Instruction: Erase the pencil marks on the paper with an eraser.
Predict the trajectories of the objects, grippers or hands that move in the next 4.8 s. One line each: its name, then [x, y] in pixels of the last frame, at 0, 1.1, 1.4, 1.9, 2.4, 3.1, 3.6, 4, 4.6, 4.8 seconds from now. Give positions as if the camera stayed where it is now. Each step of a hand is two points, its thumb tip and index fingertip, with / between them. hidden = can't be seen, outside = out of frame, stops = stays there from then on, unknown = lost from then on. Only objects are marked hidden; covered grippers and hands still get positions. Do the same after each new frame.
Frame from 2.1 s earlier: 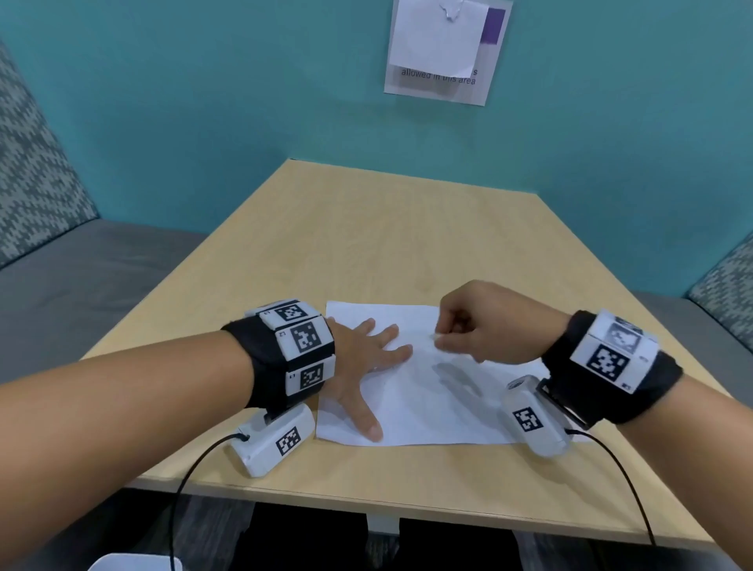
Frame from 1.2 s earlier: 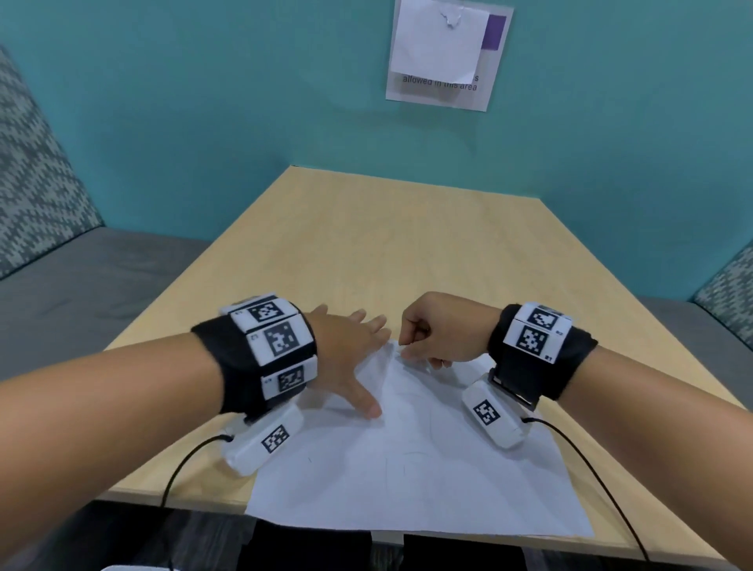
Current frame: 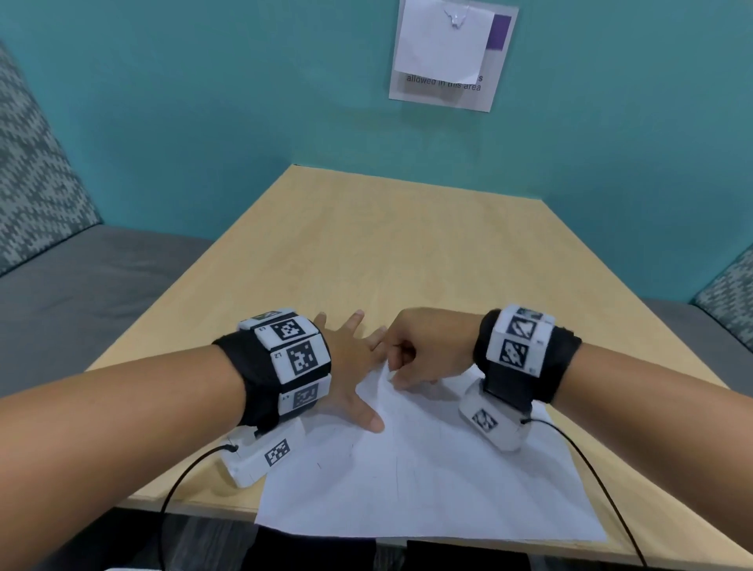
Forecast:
small white eraser: [391, 376] [417, 356] [404, 381] [409, 380] [419, 364] [418, 365] [429, 357] [428, 363] [430, 360] [423, 385]
left hand: [381, 430]/[397, 345] [394, 420]/[406, 338] [397, 425]/[413, 348] [396, 426]/[415, 347] [395, 426]/[409, 339] [395, 427]/[412, 340] [408, 427]/[426, 342] stops
right hand: [397, 378]/[404, 373] [424, 362]/[431, 356] [409, 385]/[418, 379] [414, 385]/[422, 380] [421, 367]/[431, 362] [420, 369]/[427, 366] [435, 359]/[442, 355] [431, 370]/[440, 365] [435, 365]/[444, 360] [428, 389]/[437, 383]

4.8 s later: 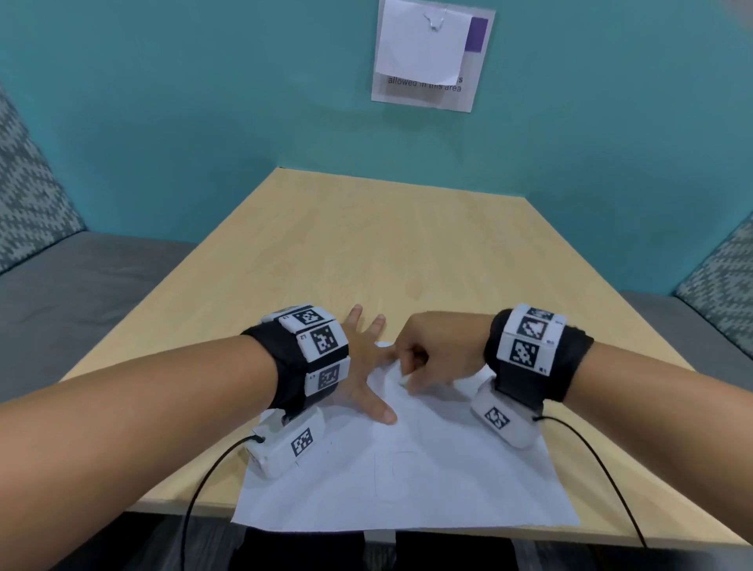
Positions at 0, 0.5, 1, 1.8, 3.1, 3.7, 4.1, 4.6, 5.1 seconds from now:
white sheet of paper: [402, 431] [402, 431] [402, 431] [402, 431] [400, 409] stops
small white eraser: [404, 380] [412, 374] [422, 360] [400, 391] [384, 371] [386, 389] [384, 409] [391, 383] [373, 406]
left hand: [391, 423]/[411, 343] [391, 423]/[410, 341] [393, 422]/[406, 337] [393, 418]/[410, 343] [367, 445]/[395, 351] [368, 441]/[394, 352] [368, 440]/[397, 354] [368, 438]/[393, 346] [368, 439]/[390, 357]
right hand: [408, 384]/[417, 378] [416, 378]/[426, 373] [425, 368]/[432, 361] [402, 393]/[412, 389] [392, 375]/[402, 374] [388, 396]/[397, 388] [387, 412]/[396, 403] [394, 387]/[401, 383] [379, 408]/[383, 400]

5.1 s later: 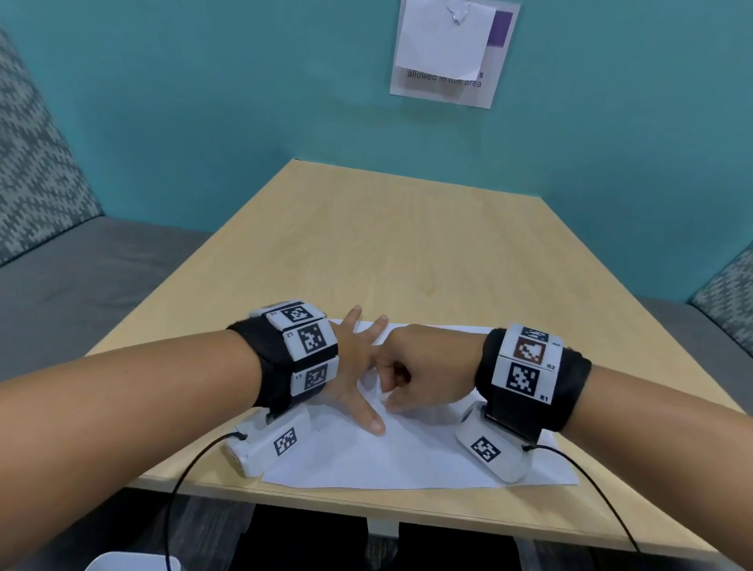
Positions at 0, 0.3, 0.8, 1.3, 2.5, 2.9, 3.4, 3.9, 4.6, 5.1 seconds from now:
small white eraser: [385, 398] [396, 398] [419, 365] [412, 393] [424, 367] [417, 400] [428, 373] [419, 404] [427, 399] [432, 392]
left hand: [378, 430]/[402, 351] [379, 431]/[409, 342] [386, 432]/[419, 341] [395, 438]/[425, 363] [392, 440]/[424, 344] [391, 441]/[426, 353] [393, 439]/[424, 342] [392, 439]/[426, 346] [390, 439]/[419, 341] [391, 441]/[417, 342]
right hand: [390, 400]/[395, 393] [399, 398]/[406, 391] [425, 372]/[432, 364] [413, 398]/[419, 390] [427, 371]/[435, 365] [420, 404]/[431, 398] [429, 379]/[436, 372] [421, 407]/[425, 398] [430, 404]/[436, 395] [432, 398]/[441, 390]

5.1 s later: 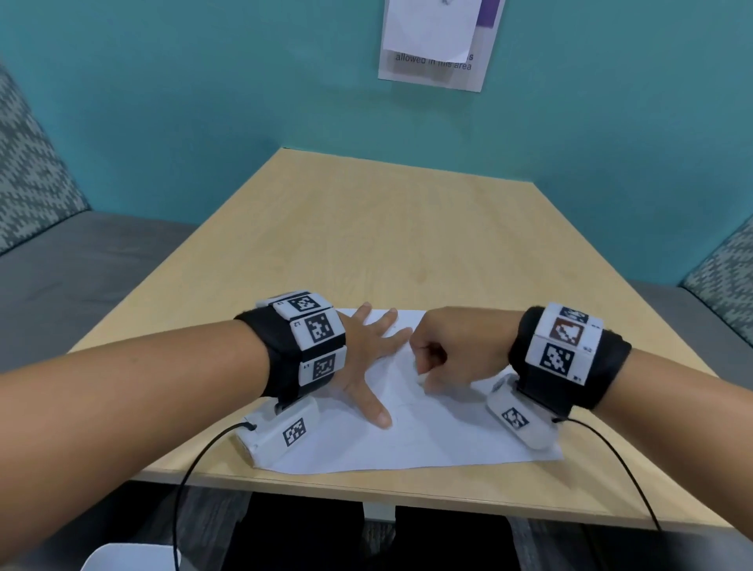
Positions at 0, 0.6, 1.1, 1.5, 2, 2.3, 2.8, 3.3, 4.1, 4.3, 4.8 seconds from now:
white sheet of paper: [398, 385] [398, 385] [398, 385] [397, 377] [384, 370] stops
small white eraser: [422, 378] [425, 362] [419, 364] [418, 371] [396, 414] [388, 406] [396, 379] [400, 415] [397, 427] [420, 373] [412, 428]
left hand: [382, 427]/[407, 329] [384, 425]/[410, 328] [382, 421]/[409, 327] [391, 413]/[410, 314] [362, 448]/[407, 355] [367, 444]/[405, 367] [367, 443]/[404, 355] [367, 444]/[407, 350] [364, 446]/[406, 350] [365, 443]/[401, 344] [395, 444]/[425, 379]
right hand: [422, 384]/[431, 376] [426, 370]/[435, 363] [420, 371]/[427, 365] [420, 372]/[423, 365] [398, 416]/[401, 408] [390, 407]/[393, 400] [398, 383]/[402, 377] [400, 415]/[404, 405] [399, 428]/[404, 418] [422, 376]/[428, 368] [415, 431]/[417, 418]

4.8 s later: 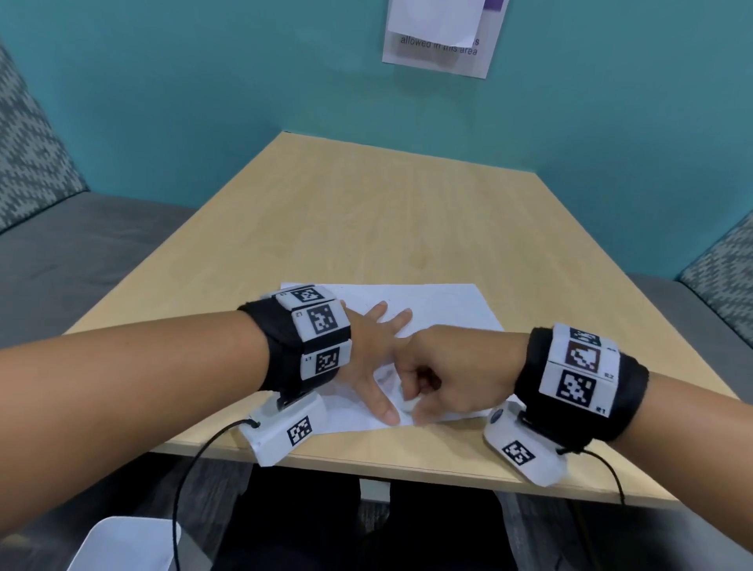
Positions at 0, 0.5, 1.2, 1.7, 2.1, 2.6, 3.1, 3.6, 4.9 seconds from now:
white sheet of paper: [382, 351] [382, 351] [382, 351] [382, 351] [382, 351] [382, 351] [382, 351] [382, 351] [352, 382]
small white eraser: [409, 406] [417, 371] [420, 400] [429, 358] [427, 376] [435, 371] [427, 401] [433, 394] [490, 323]
left hand: [393, 422]/[423, 361] [394, 420]/[425, 347] [394, 421]/[432, 341] [392, 421]/[429, 333] [392, 423]/[433, 336] [392, 423]/[429, 332] [410, 419]/[442, 357] [410, 420]/[441, 351] [353, 452]/[400, 366]
right hand: [412, 410]/[414, 397] [418, 377]/[422, 368] [422, 404]/[426, 393] [431, 366]/[436, 356] [428, 382]/[436, 372] [434, 378]/[439, 369] [431, 403]/[434, 393] [433, 397]/[438, 388] [490, 325]/[500, 327]

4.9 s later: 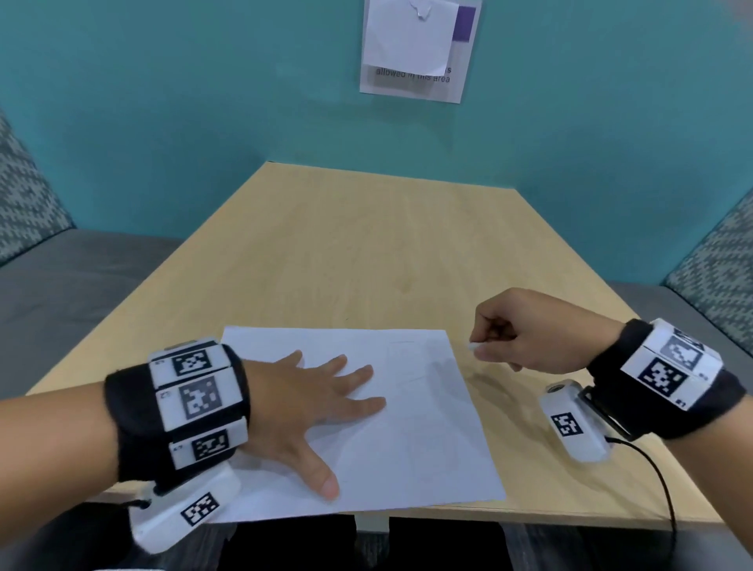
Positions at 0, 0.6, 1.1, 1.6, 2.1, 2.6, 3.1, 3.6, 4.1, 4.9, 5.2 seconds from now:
white sheet of paper: [335, 416] [322, 428] stops
small white eraser: [473, 346] [392, 343] [379, 347] [373, 360] [384, 358] [394, 349] [398, 340] [386, 353] [396, 347] [409, 342] [397, 366]
left hand: [338, 492]/[385, 395] [366, 402]/[374, 324] [364, 406]/[378, 330] [364, 405]/[378, 331] [364, 405]/[377, 329] [366, 404]/[375, 329] [371, 400]/[380, 327] [378, 399]/[388, 326] [378, 401]/[387, 325] [383, 404]/[399, 328] [386, 400]/[404, 331]
right hand: [473, 348]/[483, 349] [397, 345]/[403, 343] [381, 352]/[388, 347] [374, 362]/[382, 357] [386, 364]/[393, 358] [394, 356]/[401, 350] [401, 345]/[408, 339] [389, 357]/[396, 351] [396, 353]/[406, 348] [410, 347]/[415, 340] [401, 369]/[407, 361]

